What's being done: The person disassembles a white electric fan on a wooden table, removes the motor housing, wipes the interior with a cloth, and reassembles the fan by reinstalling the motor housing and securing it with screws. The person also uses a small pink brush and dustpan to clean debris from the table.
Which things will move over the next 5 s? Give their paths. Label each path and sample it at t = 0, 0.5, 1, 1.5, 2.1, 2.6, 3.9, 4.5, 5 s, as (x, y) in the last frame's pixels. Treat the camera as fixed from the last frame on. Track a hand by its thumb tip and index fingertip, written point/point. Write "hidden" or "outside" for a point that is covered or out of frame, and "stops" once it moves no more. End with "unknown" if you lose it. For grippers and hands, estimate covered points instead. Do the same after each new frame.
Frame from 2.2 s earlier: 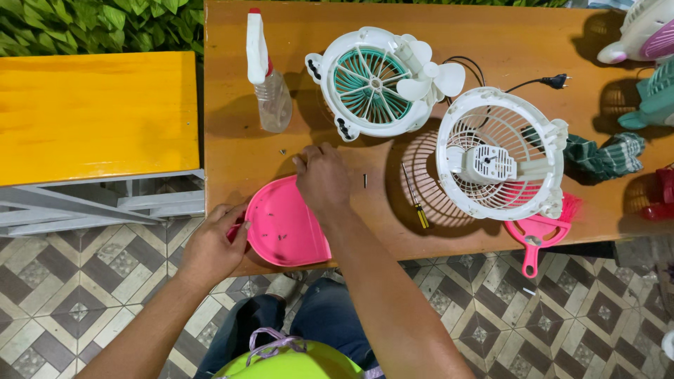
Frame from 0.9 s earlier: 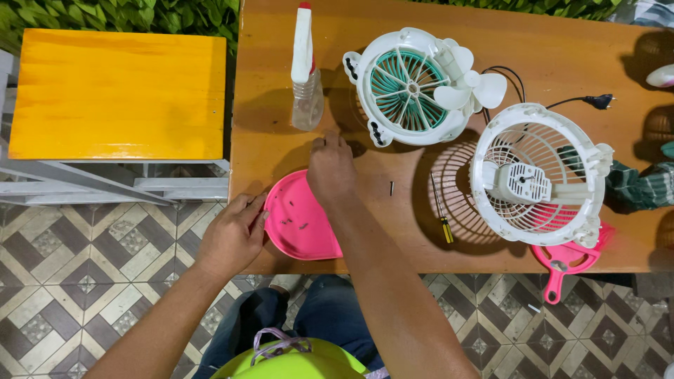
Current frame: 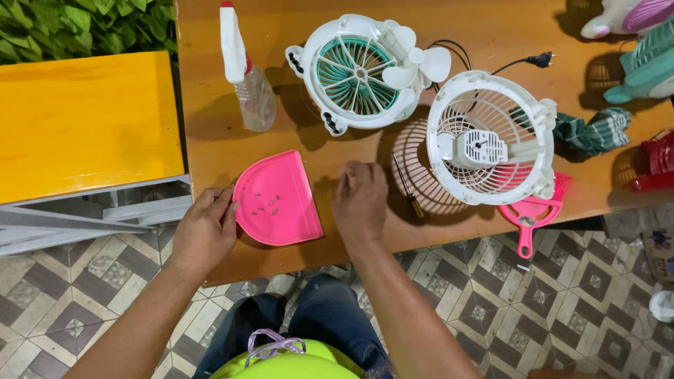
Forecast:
white vented motor cover: (479, 148) (479, 148) (479, 148) (479, 148) (487, 148) (478, 150) (528, 129) (522, 132) (544, 104)
pink dustpan: (274, 200) (274, 198) (330, 217) stops
white fan rear grille with motor: (491, 139) (491, 139) (491, 139) (491, 139) (499, 140) (484, 143) (497, 151) stops
left hand: (236, 205)/(234, 187) (242, 203)/(238, 185) (238, 196)/(225, 164) (389, 190)/(397, 155) (450, 171)/(461, 125) (441, 160)/(442, 137) (490, 151)/(537, 102) (487, 155)/(521, 104) (485, 61)/(481, 70)
right hand: (341, 177)/(348, 169) (298, 177)/(302, 174) (345, 216)/(349, 205) (477, 262)/(478, 253) (537, 184)/(559, 181) (542, 184)/(536, 180) (541, 144)/(526, 133) (538, 140)/(520, 140) (500, 111)/(508, 100)

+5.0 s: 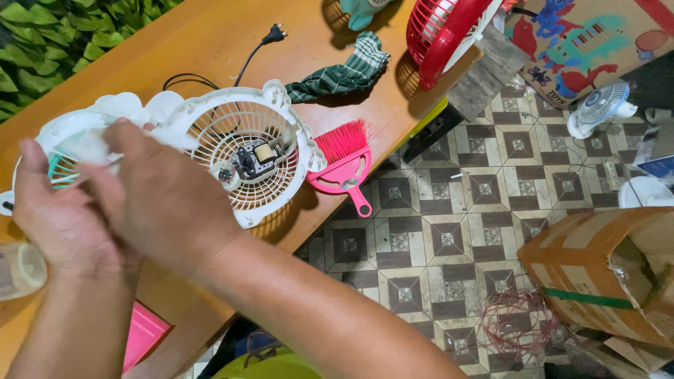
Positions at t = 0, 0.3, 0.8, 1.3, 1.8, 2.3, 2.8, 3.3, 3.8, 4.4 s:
white vented motor cover: (116, 147) (97, 218) (75, 206) (271, 152) (263, 152) (250, 146) (244, 147) (244, 158) (250, 163) (249, 161)
left hand: (23, 147)/(116, 121) (59, 202)/(116, 173) (62, 283)/(95, 280) (118, 328)/(114, 324) (113, 289)/(95, 263) (232, 192)/(209, 137) (227, 182)/(215, 151) (231, 194)/(214, 171) (234, 199)/(217, 182) (231, 197)/(222, 183)
right hand: (95, 177)/(119, 151) (95, 279)/(66, 221) (74, 242)/(95, 184) (285, 146)/(273, 141) (274, 154)/(270, 149) (263, 146)/(255, 143) (274, 181)/(253, 122) (270, 180)/(248, 134) (276, 179)/(257, 139) (278, 170)/(252, 134)

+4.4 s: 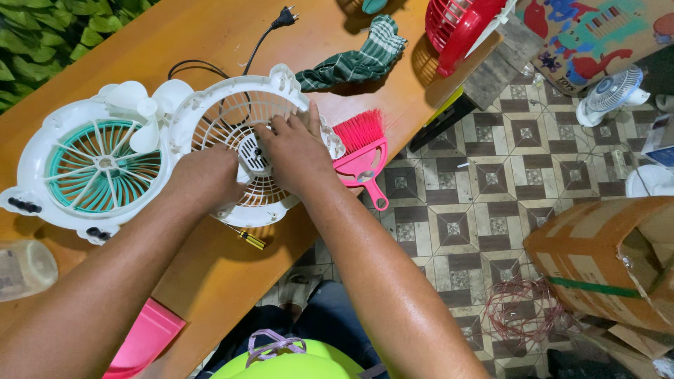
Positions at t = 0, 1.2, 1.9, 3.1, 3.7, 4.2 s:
left hand: (237, 189)/(227, 175) (222, 166)/(218, 134) (100, 343)/(94, 338) (188, 241)/(195, 245) (242, 196)/(243, 200) (264, 187)/(243, 136)
right hand: (284, 162)/(258, 125) (267, 181)/(253, 119) (154, 306)/(158, 299) (200, 273)/(201, 255) (256, 206)/(260, 198) (309, 133)/(312, 126)

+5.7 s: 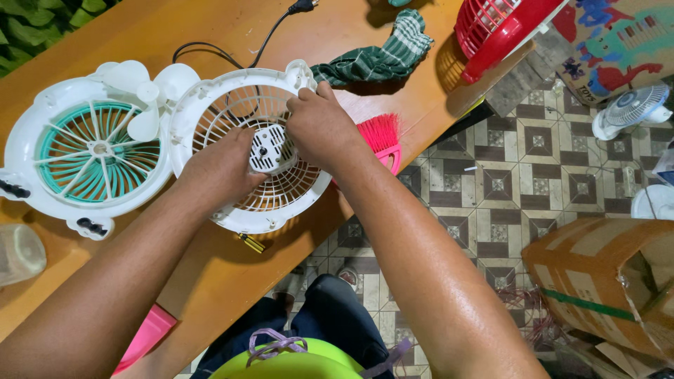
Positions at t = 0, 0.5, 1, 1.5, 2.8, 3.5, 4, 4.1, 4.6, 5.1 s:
yellow-handled screwdriver: (246, 239) (246, 239) (245, 236) (367, 126) hidden hidden hidden hidden hidden hidden
right hand: (304, 137)/(303, 135) (257, 283)/(271, 276) (255, 259)/(263, 247) (371, 138)/(377, 125) (285, 110)/(306, 114) (276, 104)/(289, 90) (290, 109)/(300, 100) (294, 116)/(299, 91) (288, 106)/(295, 92) (297, 113)/(301, 100)

